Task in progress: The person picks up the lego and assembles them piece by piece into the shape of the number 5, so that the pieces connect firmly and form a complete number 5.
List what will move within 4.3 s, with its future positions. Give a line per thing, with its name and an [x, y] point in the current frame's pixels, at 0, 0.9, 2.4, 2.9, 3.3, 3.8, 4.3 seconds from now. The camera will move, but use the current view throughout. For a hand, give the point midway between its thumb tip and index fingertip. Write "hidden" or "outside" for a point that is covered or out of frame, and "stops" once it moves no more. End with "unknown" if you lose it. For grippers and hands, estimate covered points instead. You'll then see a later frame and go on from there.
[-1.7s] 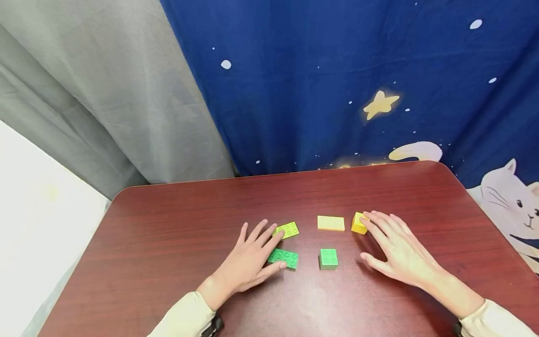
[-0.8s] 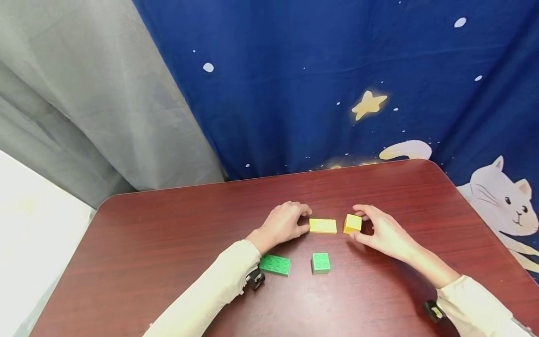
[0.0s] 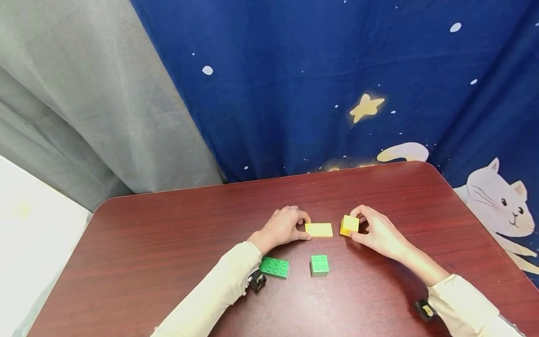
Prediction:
flat yellow lego plate: [318, 229] [311, 235] [309, 237] [309, 236] [306, 233] stops
yellow square lego brick: [349, 226] [321, 228] [317, 231] [318, 231] [315, 227] stops
left hand: [306, 233] [298, 241] [298, 242] [297, 241] [293, 238] stops
right hand: [347, 228] [319, 229] [314, 234] [313, 234] [309, 232] [307, 231] [275, 274]

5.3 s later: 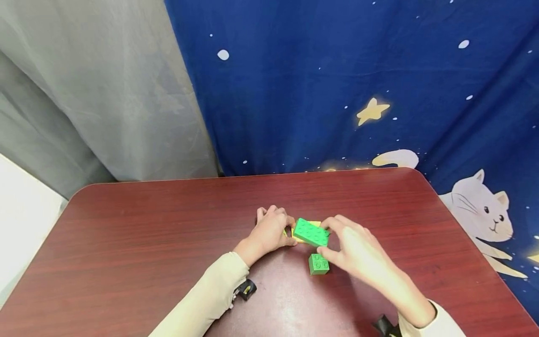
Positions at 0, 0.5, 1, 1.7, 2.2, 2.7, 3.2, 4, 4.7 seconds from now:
flat yellow lego plate: [300, 240] [300, 247] [296, 259] [294, 261] [295, 262] [295, 262] [296, 263] [298, 267] [298, 268]
yellow square lego brick: [316, 224] [309, 239] [307, 255] [302, 259] [302, 260] [302, 260] [303, 261] [305, 264] [306, 265]
long green lego brick: [312, 233] [328, 225] [310, 241] [299, 246] [298, 247] [298, 246] [298, 247] [299, 250] [299, 252]
green square lego brick: [318, 264] [318, 264] [318, 264] [318, 264] [318, 264] [318, 264] [318, 264] [319, 269] [332, 246]
left hand: [289, 238] [286, 252] [282, 263] [281, 263] [280, 263] [280, 263] [285, 254] [290, 258] [290, 259]
right hand: [314, 242] [332, 236] [317, 247] [305, 251] [303, 250] [303, 250] [303, 252] [314, 272] [327, 250]

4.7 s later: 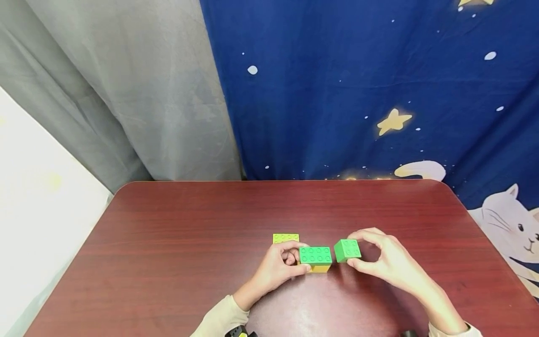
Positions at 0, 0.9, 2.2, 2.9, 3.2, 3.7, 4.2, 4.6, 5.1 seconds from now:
flat yellow lego plate: [313, 270] [314, 270] hidden [314, 272] [311, 274] [316, 279] [309, 288] stops
yellow square lego brick: [321, 268] [321, 268] hidden hidden hidden [326, 278] [320, 288] stops
long green lego brick: [315, 256] [322, 253] [323, 254] [325, 256] [326, 259] [322, 267] [316, 275] stops
green square lego brick: [347, 250] [312, 248] [312, 250] [313, 250] [315, 252] [310, 260] [305, 268] stops
left hand: [305, 261] [306, 257] [307, 255] [308, 256] [309, 252] [306, 265] [299, 270] stops
right hand: [342, 254] [307, 251] [306, 255] [307, 257] [311, 258] [329, 244] [319, 250] [299, 244] [285, 247]

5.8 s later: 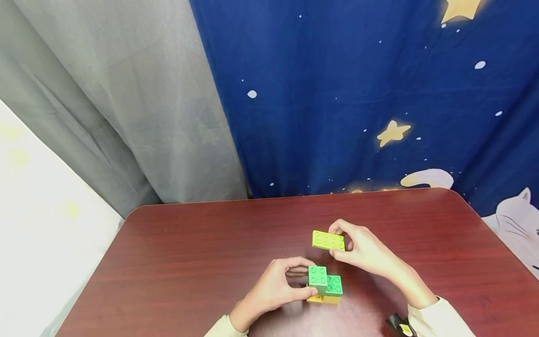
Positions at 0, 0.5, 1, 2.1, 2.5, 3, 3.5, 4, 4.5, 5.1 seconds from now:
flat yellow lego plate: [323, 301] [326, 299] [327, 295] [326, 294] [354, 291] [384, 288] [410, 286] [341, 290] [335, 289] [335, 291]
yellow square lego brick: [332, 300] [335, 297] [334, 294] [335, 292] [372, 283] [420, 270] [418, 274] [352, 283] [344, 285] [345, 286]
long green lego brick: [329, 286] [332, 285] [332, 287] [330, 287] [333, 287] [335, 286] [329, 268] [333, 266] [339, 275] [341, 277]
green square lego brick: [318, 278] [320, 277] [321, 281] [323, 283] [322, 278] [321, 272] [320, 266] [324, 264] [331, 273] [334, 274]
flat lime green lego plate: [328, 241] [337, 250] [332, 263] [332, 268] [329, 274] [333, 271] [318, 252] [324, 249] [334, 258] [339, 261]
left hand: [314, 282] [318, 280] [319, 279] [316, 272] [316, 278] [321, 276] [307, 259] [314, 255] [321, 262] [325, 264]
right hand: [326, 246] [331, 254] [326, 271] [327, 276] [323, 279] [336, 267] [411, 279] [348, 291] [341, 285] [346, 281]

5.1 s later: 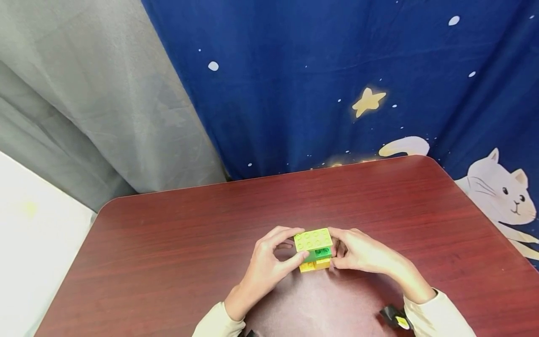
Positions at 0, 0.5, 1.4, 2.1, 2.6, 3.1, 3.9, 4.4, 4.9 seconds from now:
flat yellow lego plate: [314, 268] [314, 267] [312, 267] [312, 266] [313, 264] [331, 261] [322, 268] stops
yellow square lego brick: [323, 263] [321, 263] [320, 263] [319, 263] [319, 262] [344, 247] [332, 262] [326, 263] [325, 265]
long green lego brick: [318, 255] [320, 255] [317, 257] [318, 256] [317, 256] [328, 241] [327, 255] stops

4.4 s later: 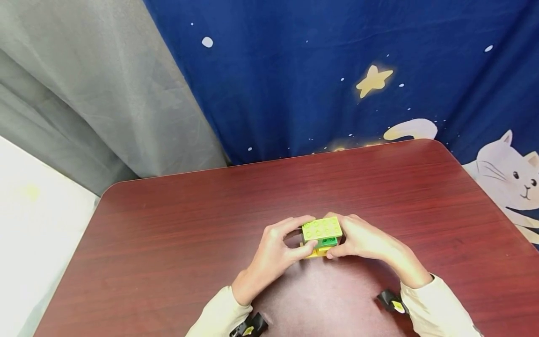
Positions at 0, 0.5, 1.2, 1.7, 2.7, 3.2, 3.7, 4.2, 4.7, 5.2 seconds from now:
left hand: [311, 232] [309, 236] [311, 233] [310, 232] [311, 232] [314, 233] [322, 231] [323, 230] [319, 233] [319, 232]
right hand: [319, 245] [320, 246] [320, 247] [323, 235] [332, 240] [333, 241] [328, 239] stops

